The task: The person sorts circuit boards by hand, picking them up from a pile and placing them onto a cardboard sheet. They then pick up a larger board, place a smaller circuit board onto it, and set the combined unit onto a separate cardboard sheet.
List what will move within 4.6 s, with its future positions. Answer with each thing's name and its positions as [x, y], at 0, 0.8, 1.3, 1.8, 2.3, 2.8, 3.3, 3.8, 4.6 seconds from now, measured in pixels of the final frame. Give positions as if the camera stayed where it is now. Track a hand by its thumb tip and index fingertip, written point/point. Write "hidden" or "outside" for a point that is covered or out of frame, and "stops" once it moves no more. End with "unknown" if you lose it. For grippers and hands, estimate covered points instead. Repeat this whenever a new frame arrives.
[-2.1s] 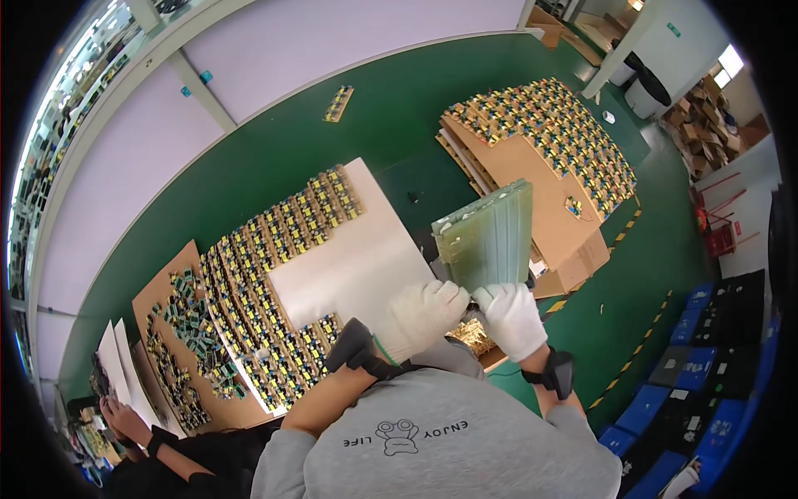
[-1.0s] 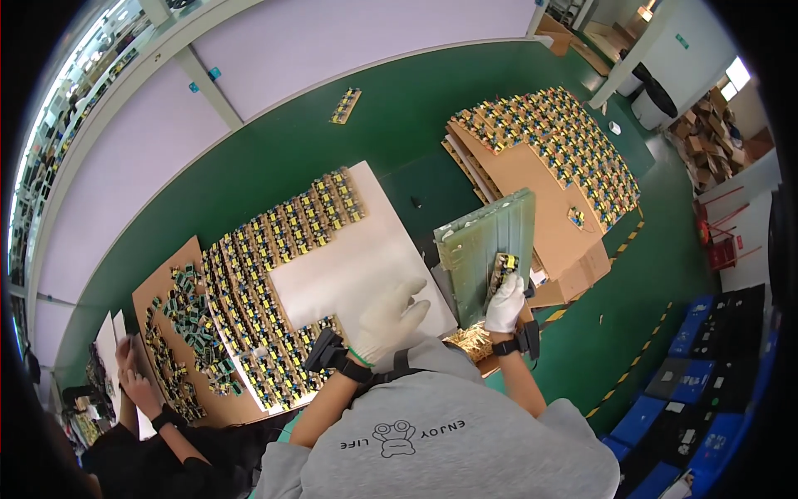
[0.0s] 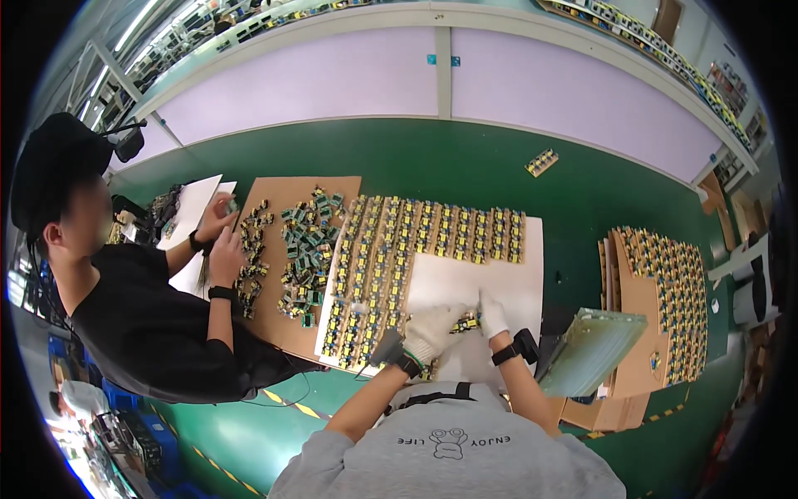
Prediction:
circuit board strip with yellow components: [465, 323] [449, 295] hidden hidden hidden hidden hidden hidden hidden
circuit board strip with yellow components: [516, 236] [516, 236] [514, 229] [530, 274] [585, 365] [589, 361] [556, 374] [592, 365] [586, 361]
left hand: [460, 333]/[461, 307] [455, 296]/[442, 270] [454, 292]/[446, 280] [434, 272]/[427, 254] [459, 293]/[452, 272] [498, 318]/[501, 297] [542, 375]/[549, 360] [535, 378]/[542, 339] [532, 371]/[534, 344]
right hand: [483, 288]/[475, 304] [465, 277]/[472, 275] [512, 233]/[528, 243] [523, 278]/[523, 275] [572, 369]/[578, 376] [584, 360]/[581, 370] [535, 379]/[555, 376] [578, 368]/[585, 373] [586, 366]/[584, 370]

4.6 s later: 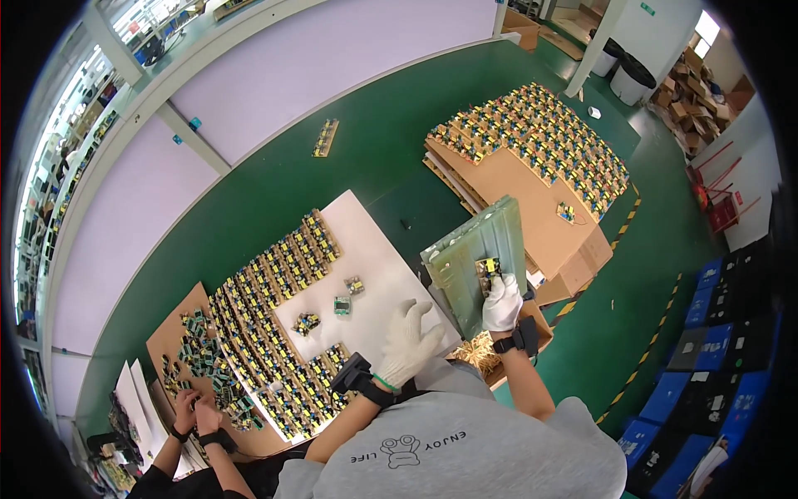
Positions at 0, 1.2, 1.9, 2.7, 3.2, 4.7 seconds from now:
circuit board strip with yellow components: [489, 276] [356, 321] [364, 322] hidden hidden hidden
circuit board strip with yellow components: [322, 236] [322, 236] [322, 236] [330, 211] [490, 215] [460, 304]
left hand: [439, 328]/[424, 303] [329, 308]/[346, 311] [335, 313]/[348, 317] [351, 322]/[331, 318] [344, 293]/[336, 297] [457, 306]/[441, 277]
right hand: [496, 276]/[499, 278] [348, 320]/[356, 325] [359, 329]/[370, 320] [325, 231]/[340, 226] [479, 223]/[497, 206] [470, 307]/[476, 303]

